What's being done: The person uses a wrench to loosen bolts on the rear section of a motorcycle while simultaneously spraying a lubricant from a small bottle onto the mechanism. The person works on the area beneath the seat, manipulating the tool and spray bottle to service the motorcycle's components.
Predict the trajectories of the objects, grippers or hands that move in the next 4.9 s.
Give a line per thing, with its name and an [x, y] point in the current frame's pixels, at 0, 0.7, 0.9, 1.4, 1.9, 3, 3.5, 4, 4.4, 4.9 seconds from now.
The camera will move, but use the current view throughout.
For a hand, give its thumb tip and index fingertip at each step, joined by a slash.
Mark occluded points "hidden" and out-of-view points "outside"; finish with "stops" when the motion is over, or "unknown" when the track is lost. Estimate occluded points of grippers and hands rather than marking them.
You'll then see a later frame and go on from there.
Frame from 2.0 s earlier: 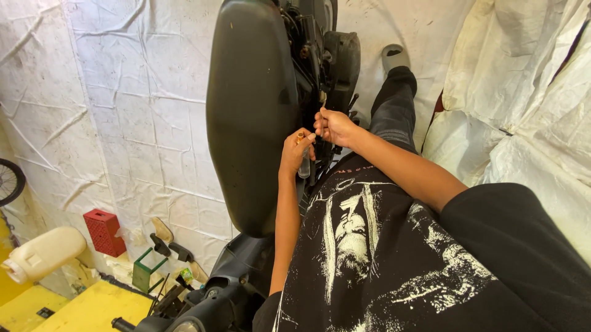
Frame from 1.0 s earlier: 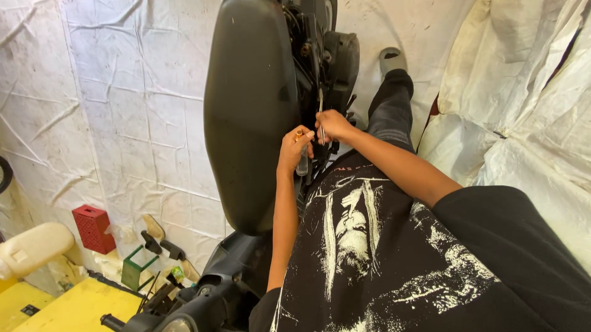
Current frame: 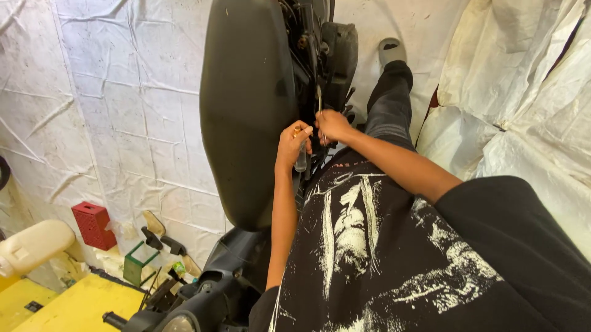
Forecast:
right hand: [319, 113]/[318, 128] [320, 115]/[319, 128] [320, 120]/[317, 133] [317, 107]/[309, 117] [320, 107]/[312, 117] [323, 105]/[315, 113] [323, 101]/[316, 109] [321, 106]/[314, 114] [322, 101]/[315, 110] [324, 106]/[318, 116]

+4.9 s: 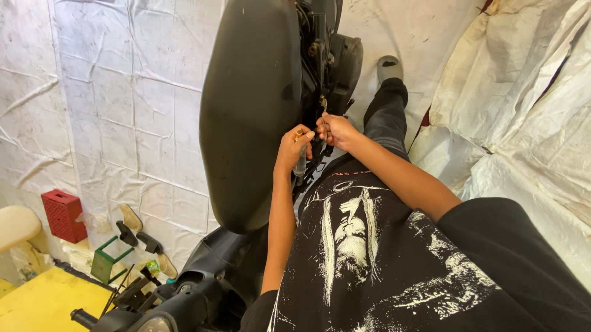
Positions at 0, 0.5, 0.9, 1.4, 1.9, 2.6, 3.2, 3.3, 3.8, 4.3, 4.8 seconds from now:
right hand: [325, 113]/[318, 122] [330, 109]/[324, 119] [327, 110]/[323, 122] [318, 123]/[317, 136] [323, 116]/[319, 128] [320, 118]/[317, 130] [317, 122]/[315, 135] [315, 126]/[313, 138] [316, 122]/[312, 135] [313, 114]/[304, 122] [319, 111]/[311, 118]

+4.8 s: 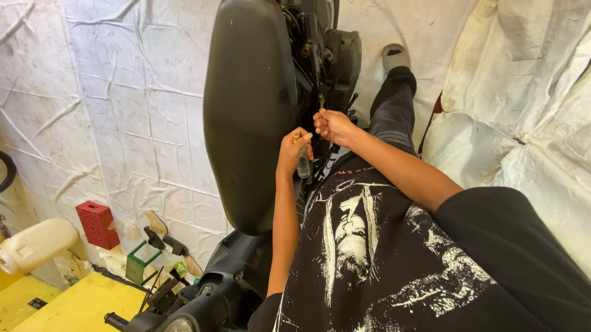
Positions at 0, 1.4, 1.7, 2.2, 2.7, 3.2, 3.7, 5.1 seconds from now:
slim silver wrench-like tool: [322, 109] [322, 116] [321, 116] [321, 111] [321, 108] [321, 107] [323, 100] [331, 91]
left hand: [310, 134]/[309, 142] [310, 136]/[309, 144] [310, 136]/[309, 144] [310, 136]/[308, 144] [310, 137]/[308, 144] [309, 137]/[308, 145] [296, 131]/[309, 143] [328, 152]/[343, 157]
right hand: [323, 109]/[315, 117] [319, 119]/[317, 132] [318, 120]/[316, 132] [320, 114]/[316, 126] [320, 109]/[314, 120] [321, 107]/[313, 118] [324, 100]/[315, 112] [329, 88]/[336, 99]

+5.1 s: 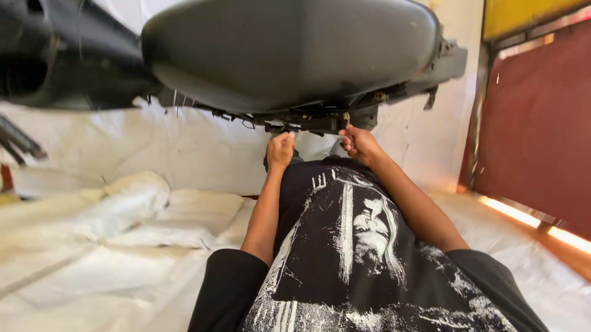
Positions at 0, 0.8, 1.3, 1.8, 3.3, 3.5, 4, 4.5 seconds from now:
slim silver wrench-like tool: [348, 125] [349, 140] [301, 128] [301, 115] [307, 126] [308, 127] [312, 129] [292, 121]
left hand: [294, 136]/[292, 150] [287, 147]/[293, 159] [276, 150]/[280, 161] [228, 159]/[231, 170] [321, 111]/[319, 116] [316, 107]/[313, 113] [312, 106]/[310, 110] [309, 98]/[307, 102]
right hand: [350, 124]/[342, 132] [363, 145]/[356, 150] [312, 140]/[310, 137] [304, 125]/[305, 125] [317, 136]/[311, 136] [319, 135]/[314, 133] [320, 134]/[315, 133] [290, 132]/[287, 131]

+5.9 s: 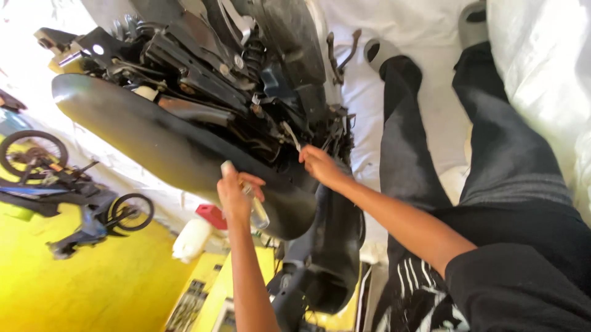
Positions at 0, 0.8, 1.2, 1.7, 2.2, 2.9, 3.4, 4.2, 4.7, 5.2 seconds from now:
small clear spray bottle with gold nozzle: [253, 204] [269, 203] [281, 192] [285, 192] [263, 197] [247, 193] [245, 192] [242, 190] stops
slim silver wrench-like tool: [295, 140] [290, 133] [286, 132] [291, 128] [298, 140] [291, 130] [298, 139] [297, 139] [295, 134] [305, 145]
left hand: [225, 167]/[260, 183] [275, 165]/[286, 191] [276, 150]/[292, 177] [284, 146]/[294, 174] [270, 169]/[268, 174] [243, 170]/[247, 172] [241, 173]/[244, 175] [238, 171]/[242, 177] stops
right hand: [306, 155]/[299, 161] [305, 145]/[297, 152] [301, 146]/[294, 153] [304, 140]/[299, 150] [310, 154]/[305, 164] [304, 147]/[298, 156] [311, 150]/[306, 157] [311, 148]/[304, 154] [308, 148]/[300, 155] [316, 159]/[310, 166]

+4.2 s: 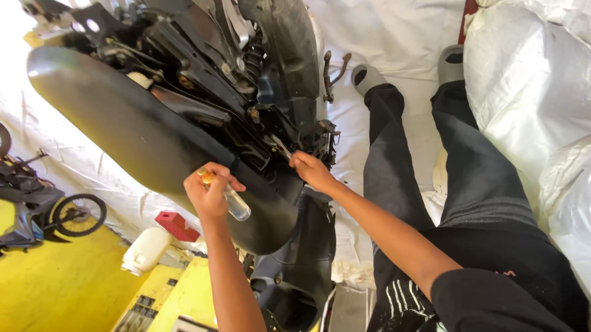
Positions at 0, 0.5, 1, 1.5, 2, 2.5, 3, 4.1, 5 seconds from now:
slim silver wrench-like tool: [284, 150] [284, 145] [293, 158] [283, 149] [285, 148] [278, 138] [284, 141] [271, 129] [262, 122]
right hand: [298, 160]/[290, 166] [295, 160]/[287, 167] [302, 172]/[295, 178] [292, 165]/[285, 170] [300, 163]/[292, 168] [290, 152]/[283, 157] [299, 152]/[294, 159] [289, 139]/[283, 144] [282, 133]/[277, 141]

